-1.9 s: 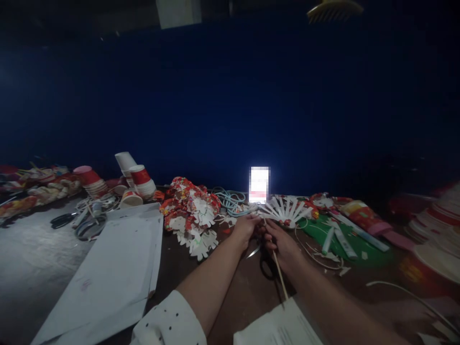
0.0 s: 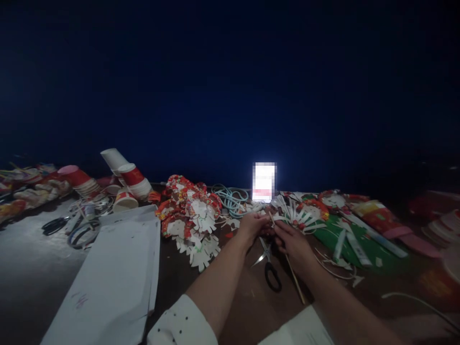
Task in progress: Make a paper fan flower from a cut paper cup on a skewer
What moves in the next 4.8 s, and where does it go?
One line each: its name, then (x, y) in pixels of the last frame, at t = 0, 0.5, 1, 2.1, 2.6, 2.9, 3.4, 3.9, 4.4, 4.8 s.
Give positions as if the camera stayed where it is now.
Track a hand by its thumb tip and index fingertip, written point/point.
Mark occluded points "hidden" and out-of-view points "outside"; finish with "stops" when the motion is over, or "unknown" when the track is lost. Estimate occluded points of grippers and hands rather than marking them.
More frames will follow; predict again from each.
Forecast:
wooden skewer: (287, 259) (289, 262) (289, 265) (289, 265) (289, 267) (289, 267) (291, 268) (290, 268) (290, 268) (291, 273)
paper cup cut into a fan flower: (293, 217) (299, 219) (297, 220) (296, 222) stops
left hand: (273, 215)/(270, 221) (276, 217)/(272, 222) (272, 219)/(271, 220) (273, 220)/(271, 223) (271, 220)/(269, 222) (273, 220)/(269, 222) (273, 222)/(268, 223) stops
right hand: (271, 227)/(271, 221) (273, 228)/(270, 223) (273, 227)/(274, 225) (272, 228)/(267, 225) (273, 229)/(266, 226) (274, 229)/(267, 222) (274, 231)/(265, 224) stops

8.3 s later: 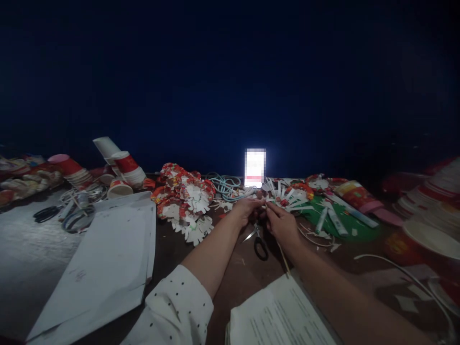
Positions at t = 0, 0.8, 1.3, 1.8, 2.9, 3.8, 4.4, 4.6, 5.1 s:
paper cup cut into a fan flower: (286, 200) (286, 200) (286, 200) (286, 199) (287, 195) (276, 188) stops

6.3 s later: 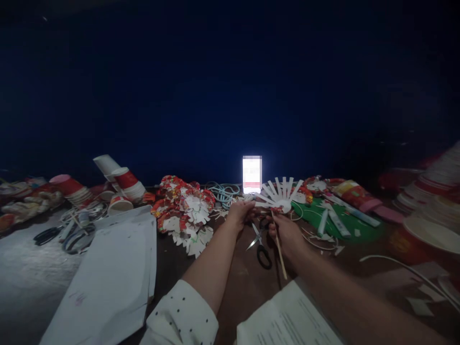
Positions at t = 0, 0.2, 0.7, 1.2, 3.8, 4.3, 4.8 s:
wooden skewer: (279, 245) (268, 256) (274, 242) (274, 246) (277, 249) stops
right hand: (267, 214)/(271, 212) (259, 221)/(262, 220) (261, 210)/(264, 212) (260, 213)/(261, 210) (262, 217)/(258, 211) (262, 217)/(259, 209) (261, 219)/(256, 214)

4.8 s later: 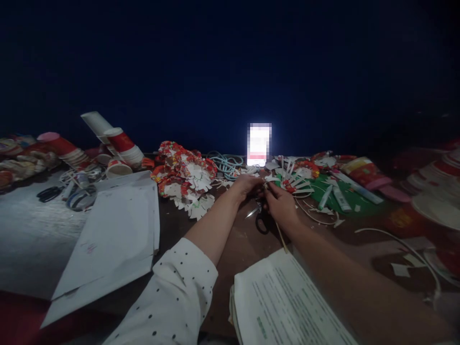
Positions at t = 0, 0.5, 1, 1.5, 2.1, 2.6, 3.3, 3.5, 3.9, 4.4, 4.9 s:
right hand: (264, 190)/(258, 185) (266, 191)/(259, 186) (268, 187)/(261, 187) (267, 189)/(261, 185) (267, 187)/(261, 187) (271, 181)/(267, 185) (273, 182)/(269, 186) (273, 182)/(268, 187) (273, 182)/(267, 186) (268, 186)/(265, 188) (271, 185)/(268, 189)

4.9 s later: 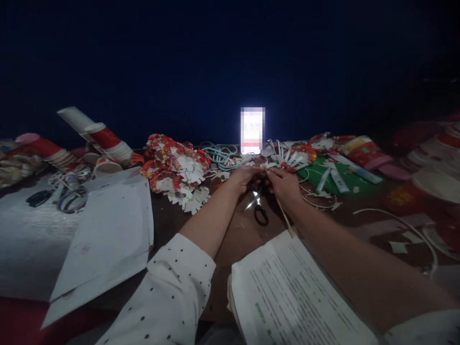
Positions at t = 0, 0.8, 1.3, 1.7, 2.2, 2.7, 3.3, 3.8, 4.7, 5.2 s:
paper cup cut into a fan flower: (282, 159) (284, 156) (287, 158) (285, 158) (283, 161) (285, 157) (287, 159) (279, 163) (281, 153) (260, 161)

